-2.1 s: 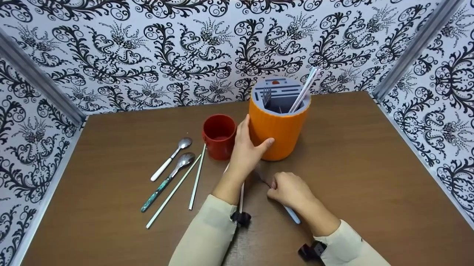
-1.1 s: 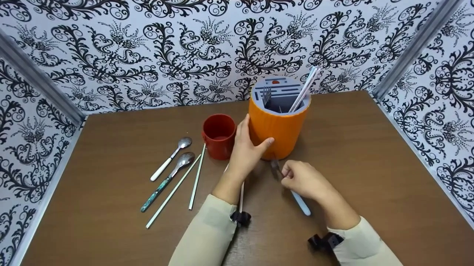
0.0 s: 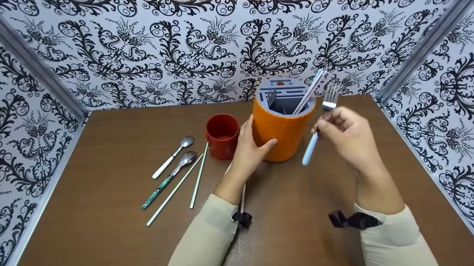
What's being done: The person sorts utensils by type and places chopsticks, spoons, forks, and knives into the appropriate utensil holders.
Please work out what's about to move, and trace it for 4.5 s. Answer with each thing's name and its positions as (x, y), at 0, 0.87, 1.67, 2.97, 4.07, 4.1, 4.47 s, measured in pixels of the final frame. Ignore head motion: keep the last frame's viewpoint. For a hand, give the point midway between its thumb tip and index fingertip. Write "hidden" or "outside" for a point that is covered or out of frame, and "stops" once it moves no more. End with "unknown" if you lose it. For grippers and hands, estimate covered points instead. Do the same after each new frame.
fork with light blue handle: (319, 127) (304, 84) (286, 91) hidden hidden hidden hidden
right hand: (320, 125) (305, 83) (287, 101) (299, 106) (307, 133) (306, 133) (311, 132)

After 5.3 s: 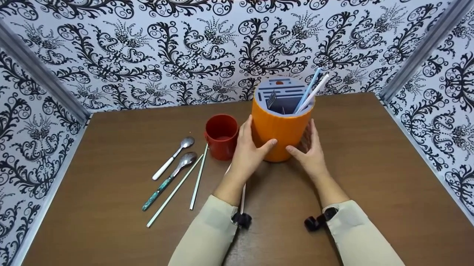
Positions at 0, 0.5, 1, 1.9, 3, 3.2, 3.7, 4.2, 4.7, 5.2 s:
white chopstick: (244, 195) (244, 195) (244, 195) (244, 195) (245, 190) (245, 190) (245, 189) (248, 180) (254, 166) (263, 134)
left hand: (264, 129) (264, 129) (263, 134) (252, 171) (246, 183) (246, 187) (248, 188) (249, 180) (257, 166) (266, 140)

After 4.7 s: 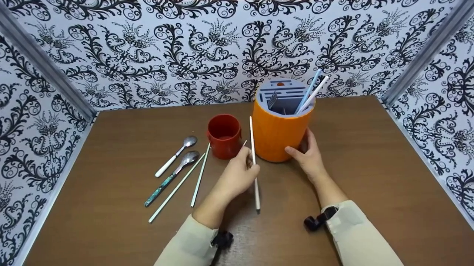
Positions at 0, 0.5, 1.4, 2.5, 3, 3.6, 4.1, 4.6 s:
white chopstick: (254, 164) (261, 133) (288, 65) (309, 77) (308, 77) (313, 77) (313, 78) (310, 78)
left hand: (257, 166) (266, 140) (293, 79) (306, 87) (305, 88) (305, 92) stops

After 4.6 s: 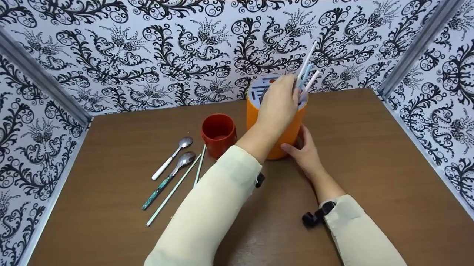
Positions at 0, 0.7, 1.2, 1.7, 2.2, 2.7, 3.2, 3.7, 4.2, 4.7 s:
white chopstick: (301, 74) (302, 90) stops
left hand: (301, 88) (303, 92) (295, 113) (274, 138) (257, 150) (243, 153) (237, 163) (232, 175) (229, 180) (228, 180)

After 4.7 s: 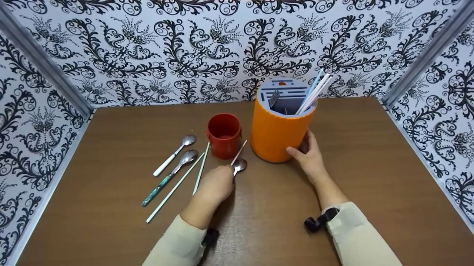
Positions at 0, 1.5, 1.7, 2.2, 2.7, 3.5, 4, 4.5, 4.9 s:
metal spoon with dark handle: (238, 168) (237, 161) (236, 158) (232, 148) (216, 121) (205, 118) (208, 121) (210, 127) (210, 127)
left hand: (231, 181) (235, 176) (235, 171) (233, 157) (221, 130) (211, 122) (215, 126) stops
right hand: (297, 137) (297, 137) (297, 138) (308, 138) (256, 147) (236, 139) stops

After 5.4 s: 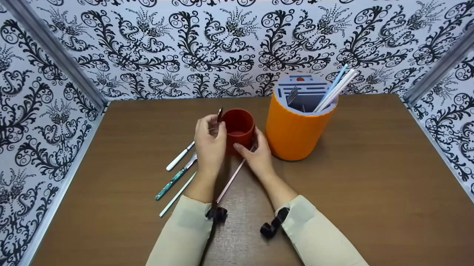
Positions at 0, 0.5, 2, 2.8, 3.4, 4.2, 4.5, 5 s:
metal spoon with dark handle: (219, 118) (231, 114) stops
pink chopstick: (236, 172) (236, 172) (236, 172) (236, 172) (247, 169) (254, 170) (261, 157) (287, 128)
left hand: (223, 122) (221, 122) (237, 129) (248, 167) (240, 167) (252, 167) (257, 158) (270, 131)
right hand: (245, 137) (245, 137) (261, 145) (337, 133) (325, 127) (319, 127) stops

